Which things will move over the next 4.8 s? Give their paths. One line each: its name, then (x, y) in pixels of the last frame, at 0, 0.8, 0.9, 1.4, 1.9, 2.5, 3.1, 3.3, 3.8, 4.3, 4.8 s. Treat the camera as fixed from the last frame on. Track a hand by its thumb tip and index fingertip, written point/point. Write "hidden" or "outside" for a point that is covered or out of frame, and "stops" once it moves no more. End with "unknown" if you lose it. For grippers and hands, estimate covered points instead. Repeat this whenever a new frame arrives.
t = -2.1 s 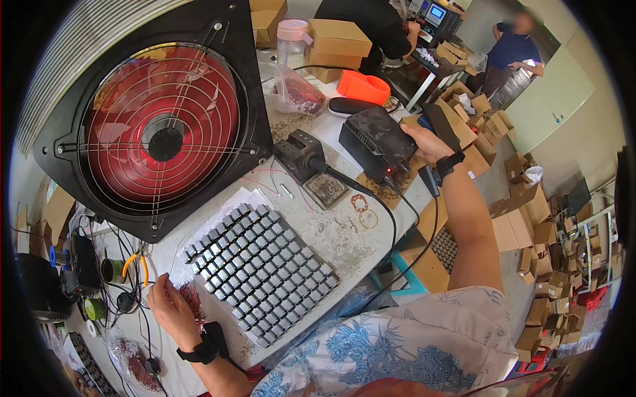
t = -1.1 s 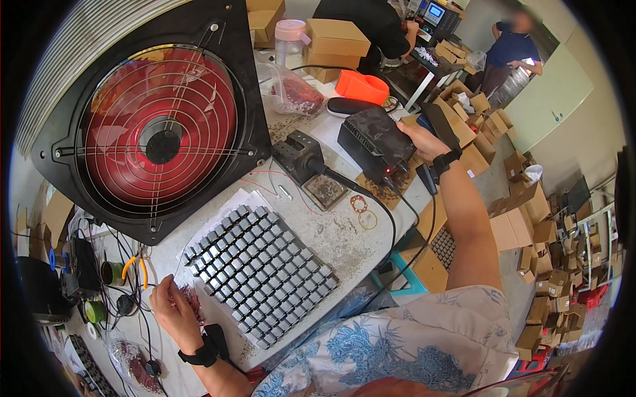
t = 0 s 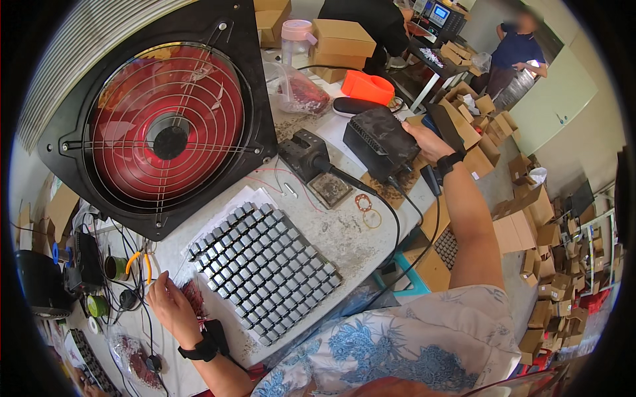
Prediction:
left hand: (167, 283)/(163, 274) (174, 285)/(168, 276) (176, 284)/(169, 275) (175, 282)/(169, 273) (176, 280)/(170, 272) (177, 281)/(172, 274) (178, 281)/(173, 273) (179, 281)/(173, 273) (178, 280)/(173, 272) (184, 282)/(179, 274) (185, 280)/(180, 272)

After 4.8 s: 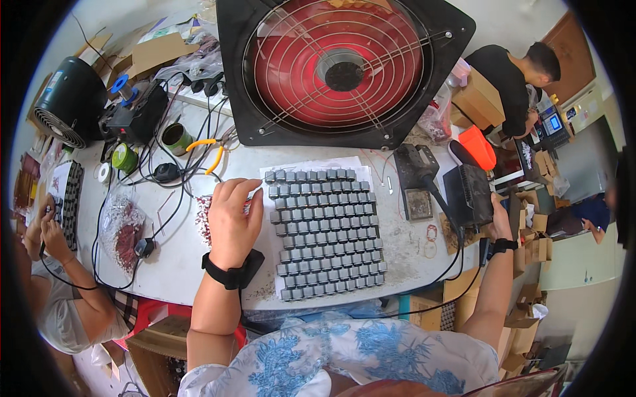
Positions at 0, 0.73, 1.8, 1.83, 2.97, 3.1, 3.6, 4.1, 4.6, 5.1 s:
thin silver solder wire: hidden hidden hidden hidden (234, 284) (234, 282) (221, 263) (209, 266) hidden hidden
left hand: (255, 195)/(256, 185) (258, 191)/(258, 180) (251, 187)/(254, 177) (253, 188)/(257, 177) (315, 301)/(296, 280) (249, 309)/(240, 312) (219, 297)/(217, 291) (220, 302)/(200, 292) (213, 318)/(186, 315) (300, 323)/(300, 313)
right hand: (493, 193)/(482, 194) (496, 191)/(485, 192) (538, 215)/(534, 204) (544, 222)/(541, 210) (369, 278)/(372, 245) (378, 273)/(385, 239) (385, 267)/(392, 240) (383, 266)/(392, 242) (384, 259)/(395, 239) (365, 274)/(380, 252)

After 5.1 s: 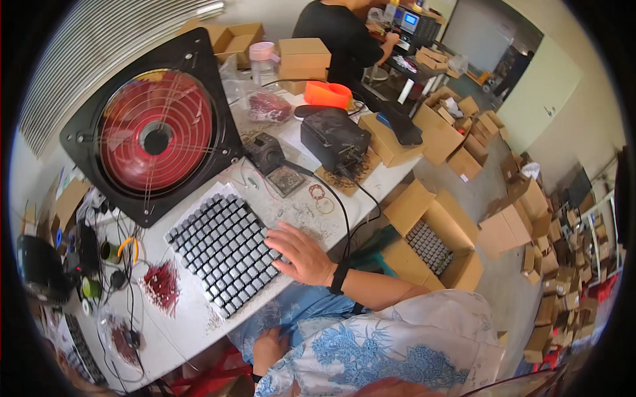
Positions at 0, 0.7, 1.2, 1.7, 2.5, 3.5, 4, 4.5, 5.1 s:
left hand: (284, 337)/(279, 329) (280, 326)/(276, 312) (263, 320)/(252, 308) (270, 320)/(266, 315) (272, 317)/(264, 327) (270, 316)/(263, 325) (278, 319)/(272, 327) (278, 341)/(276, 343) unknown
right hand: (276, 264)/(268, 239) (273, 271)/(263, 250) (274, 272)/(265, 251) (273, 272)/(263, 252) (291, 278)/(279, 258) (531, 138)/(561, 103) (405, 214)/(396, 202) (333, 323)/(326, 318) (432, 376)/(420, 373)

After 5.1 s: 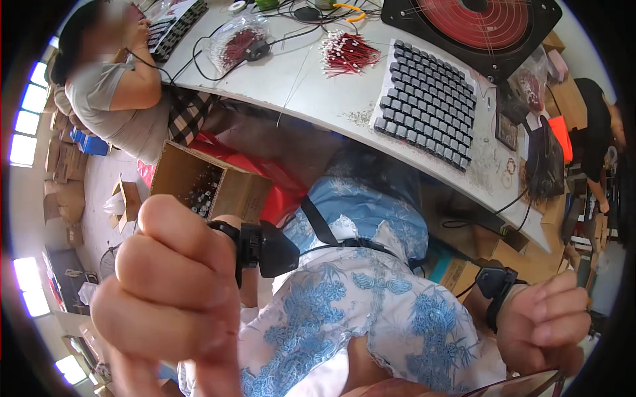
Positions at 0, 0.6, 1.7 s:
red-framed eyeglasses: (517, 383) (422, 187) (339, 64)
left hand: outside (367, 162)/(386, 149) (318, 55)/(319, 55)
right hand: (536, 360)/(526, 351) (460, 189)/(466, 183) (433, 230)/(446, 191)

